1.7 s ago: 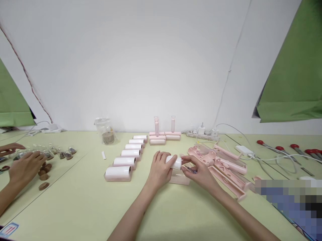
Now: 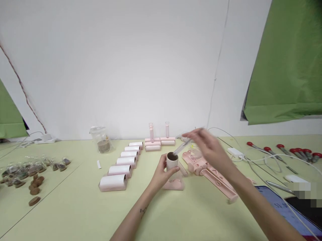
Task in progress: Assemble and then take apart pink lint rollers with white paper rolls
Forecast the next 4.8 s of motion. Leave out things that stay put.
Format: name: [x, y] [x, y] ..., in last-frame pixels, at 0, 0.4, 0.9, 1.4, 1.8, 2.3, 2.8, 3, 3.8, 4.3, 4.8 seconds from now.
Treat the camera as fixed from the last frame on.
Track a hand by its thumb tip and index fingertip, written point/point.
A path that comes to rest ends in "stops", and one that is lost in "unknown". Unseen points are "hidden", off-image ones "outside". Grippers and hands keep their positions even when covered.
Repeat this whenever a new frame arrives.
white paper roll: [172, 162] [172, 182] [140, 188] [103, 196] stops
clear pink roller cover: [174, 185] [176, 189] [140, 197] [101, 204] stops
thin metal pry tool: [185, 143] [212, 158] [170, 143] [158, 140] [177, 166] [185, 166] [187, 181] [198, 195] [197, 204] [181, 152] [183, 154]
white paper roll: [152, 147] [152, 147] [152, 147] [153, 151] [165, 190] [162, 200] [151, 187] [149, 189] [152, 193] [170, 195] [165, 189]
clear pink roller cover: [152, 149] [152, 149] [152, 149] [153, 153] [166, 193] [159, 204] [148, 215] [151, 213] [162, 204] [169, 198] [164, 193]
pink roller frame: [152, 143] [152, 143] [152, 143] [150, 146] [164, 180] [168, 198] [157, 214] [155, 218] [159, 223] [172, 187] [165, 180]
clear roller handle: [151, 134] [151, 134] [151, 134] [155, 139] [162, 165] [172, 172] [176, 189] [179, 198] [184, 203] [162, 168] [166, 169]
pink handle insert with loop: hidden hidden hidden hidden [163, 151] [177, 165] [187, 185] [188, 197] [197, 201] [191, 157] hidden
left hand: [179, 167]/[174, 156] [175, 193]/[175, 171] unknown
right hand: [191, 135]/[186, 139] [212, 156]/[208, 160] [165, 142]/[166, 146] [153, 142]/[154, 143] [177, 167]/[174, 162] [187, 169]/[182, 168] [186, 186]/[189, 188] [186, 190]/[195, 200] [189, 193]/[199, 205] [178, 153]/[183, 153] [179, 161]/[182, 155]

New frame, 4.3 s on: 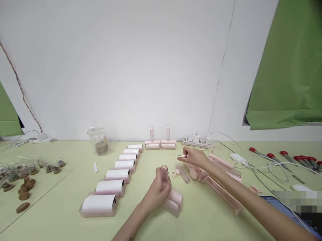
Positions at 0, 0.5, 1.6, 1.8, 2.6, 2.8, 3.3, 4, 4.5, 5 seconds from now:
thin metal pry tool: [183, 157] [186, 159] [183, 201] [196, 192] [220, 176] [198, 153] [193, 166] [183, 189] [183, 193] [204, 185]
white paper roll: [172, 205] [166, 197] [160, 204] [167, 205] [152, 210] [154, 208] [159, 224] [168, 194] [172, 197] [195, 187]
clear pink roller cover: [172, 210] [165, 203] [160, 184] stops
pink roller frame: [175, 197] [165, 188] [169, 204] [174, 201] [160, 209] [163, 208] [168, 225] [172, 184] [176, 188] [200, 177]
clear roller handle: [164, 174] [167, 175] [192, 197] [195, 190] [237, 172] [201, 148] [165, 163] [171, 164] stops
left hand: [171, 182]/[169, 177] [164, 201]/[156, 170] [169, 189]/[168, 189] [178, 199]/[170, 190] [161, 190]/[165, 203] [159, 188]/[165, 202] [168, 204]/[166, 202] [174, 196]/[170, 191] [175, 199]/[173, 192] [199, 190]/[189, 182]
right hand: [180, 158]/[185, 158] [181, 167]/[184, 160] [173, 203]/[180, 199] [179, 188]/[185, 194] [211, 166]/[219, 178] [188, 152]/[190, 154] [165, 160]/[166, 157] [193, 196]/[184, 191] [191, 199]/[182, 182] [209, 193]/[200, 177]

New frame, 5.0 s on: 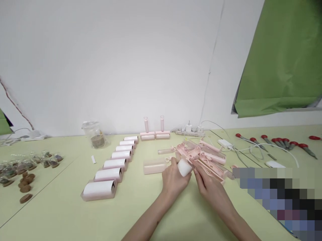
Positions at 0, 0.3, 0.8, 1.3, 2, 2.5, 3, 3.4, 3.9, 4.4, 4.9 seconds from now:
thin metal pry tool: [193, 167] [195, 165] [197, 163] [196, 166] [161, 168] [161, 169] [162, 171] [168, 166] [158, 140] [154, 138] [185, 146]
white paper roll: [184, 169] [188, 168] [191, 164] [182, 160] [147, 168] [148, 168] [147, 169] [146, 168] [153, 150] [150, 151] [156, 165]
pink roller frame: [187, 159] [190, 159] [194, 158] [189, 162] [179, 170] stops
round pink end cap: hidden hidden hidden [182, 156] [149, 164] [150, 164] [150, 165] [156, 167] hidden hidden hidden
left hand: [188, 172]/[180, 165] [191, 170]/[182, 158] [190, 168]/[186, 159] [190, 163]/[181, 155] [151, 169]/[147, 161] [151, 170]/[147, 162] [150, 172]/[146, 164] [150, 169]/[145, 162] [158, 153]/[155, 144] [155, 153]/[152, 144] [166, 182]/[166, 160]
right hand: [196, 173]/[189, 161] [199, 170]/[192, 160] [198, 167]/[194, 160] [200, 169]/[198, 167] [162, 167]/[158, 171] [162, 169]/[162, 178] [161, 170]/[165, 181] [167, 164]/[168, 170] [161, 135]/[162, 135] [158, 133]/[157, 137] [185, 144]/[182, 148]

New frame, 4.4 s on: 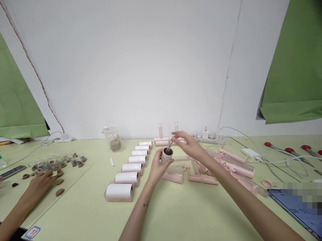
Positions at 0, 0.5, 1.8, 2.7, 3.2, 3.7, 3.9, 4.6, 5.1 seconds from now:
thin metal pry tool: [171, 144] [204, 153] [200, 168] [183, 139] [177, 129] [188, 157] [190, 161] [187, 159] [185, 158]
white paper roll: [167, 156] [172, 171] [174, 169] [158, 153] [157, 151] stops
clear pink roller cover: [174, 177] [174, 177] [175, 176] [162, 156] [160, 155] [157, 154] stops
white paper roll: [161, 143] [161, 143] [161, 143] [161, 143] [164, 143] [160, 193] [155, 195] [160, 183] [147, 184]
clear pink roller cover: [161, 145] [161, 145] [161, 145] [161, 145] [164, 145] [162, 204] [155, 202] [162, 214] [143, 194]
pink roller frame: [161, 139] [161, 139] [161, 139] [161, 139] [165, 138] [165, 192] [161, 194] [165, 208] [154, 184]
clear roller handle: [160, 132] [160, 132] [160, 132] [159, 130] [172, 131] [174, 162] [172, 166] [187, 190] [175, 163]
pink handle insert with loop: hidden hidden hidden [159, 125] [182, 123] [179, 154] [179, 160] [197, 191] [193, 161]
left hand: [172, 159]/[168, 150] [183, 190]/[182, 166] [164, 162]/[166, 166] [156, 156]/[158, 150] [160, 149]/[147, 142] [174, 173]/[178, 173] [170, 176]/[171, 176] [180, 193]/[179, 197] [180, 170]/[179, 171]
right hand: [175, 139]/[174, 142] [204, 151]/[201, 155] [200, 166]/[196, 169] [160, 130]/[162, 129] [171, 130]/[171, 130] [189, 165]/[187, 163] [192, 165]/[194, 171] [191, 187]/[203, 193] [187, 159]/[185, 157]

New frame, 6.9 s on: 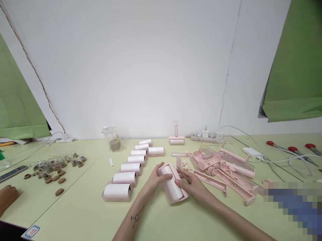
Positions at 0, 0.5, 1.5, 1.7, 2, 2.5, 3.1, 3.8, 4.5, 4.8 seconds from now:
thin metal pry tool: [181, 173] [201, 157] [186, 169] [185, 169] [185, 167] [182, 172] [184, 171] [189, 172] [193, 181] [202, 188]
white paper roll: [170, 185] [185, 164] [173, 175] [172, 175] [172, 174] [175, 177] [177, 176] [182, 175] [193, 196] [185, 182]
clear pink roller cover: [170, 197] [164, 169] stops
pink roller frame: [179, 181] [193, 161] [178, 170] [177, 169] [178, 169] [179, 169] [182, 168] [186, 168] [191, 184] [199, 180]
round pink end cap: hidden hidden hidden hidden hidden hidden hidden hidden [202, 197] [191, 181]
left hand: [172, 174]/[164, 164] [169, 168]/[160, 156] [177, 179]/[172, 171] [177, 179]/[172, 171] [178, 180]/[175, 172] [177, 181]/[176, 173] [179, 180]/[177, 173] [180, 180]/[178, 171] [183, 196]/[191, 185] [183, 185]/[184, 173]
right hand: [176, 178]/[174, 168] [191, 162]/[188, 153] [190, 172]/[184, 171] [191, 173]/[184, 171] [190, 174]/[183, 167] [188, 179]/[179, 166] [190, 179]/[182, 166] [191, 178]/[186, 168] [195, 185]/[188, 180] [205, 188]/[204, 179]

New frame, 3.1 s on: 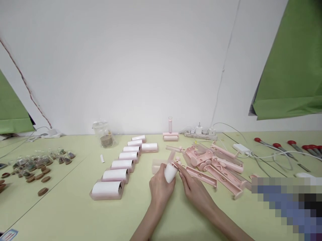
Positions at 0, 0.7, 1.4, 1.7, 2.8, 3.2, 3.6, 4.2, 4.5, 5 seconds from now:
thin metal pry tool: [177, 169] [182, 169] [186, 178] [194, 184] [173, 152] [166, 141] [167, 156] [161, 154] [162, 160] [195, 155]
white paper roll: [170, 173] [175, 173] [185, 193] [177, 180] [156, 162] [162, 150] [142, 149] [140, 151] [143, 152] [170, 165]
pink roller frame: [175, 166] [179, 165] [184, 181] [192, 177] [185, 183] stops
round pink end cap: hidden hidden [194, 195] [183, 180] [158, 165] [153, 182] [153, 182] hidden hidden hidden
left hand: [172, 177]/[169, 170] [173, 177]/[171, 168] [175, 193]/[183, 183] [176, 183]/[176, 170] [158, 165]/[156, 154] [166, 153]/[164, 144] [149, 149]/[143, 144] [145, 150]/[140, 147] [148, 151]/[143, 146] [170, 169]/[174, 157]
right hand: [182, 177]/[176, 164] [184, 175]/[179, 165] [187, 182]/[180, 177] [197, 184]/[196, 176] [175, 152]/[175, 153] [167, 138]/[170, 137] [164, 156]/[162, 156] [163, 158]/[162, 160] [162, 162]/[162, 163] [188, 154]/[190, 162]

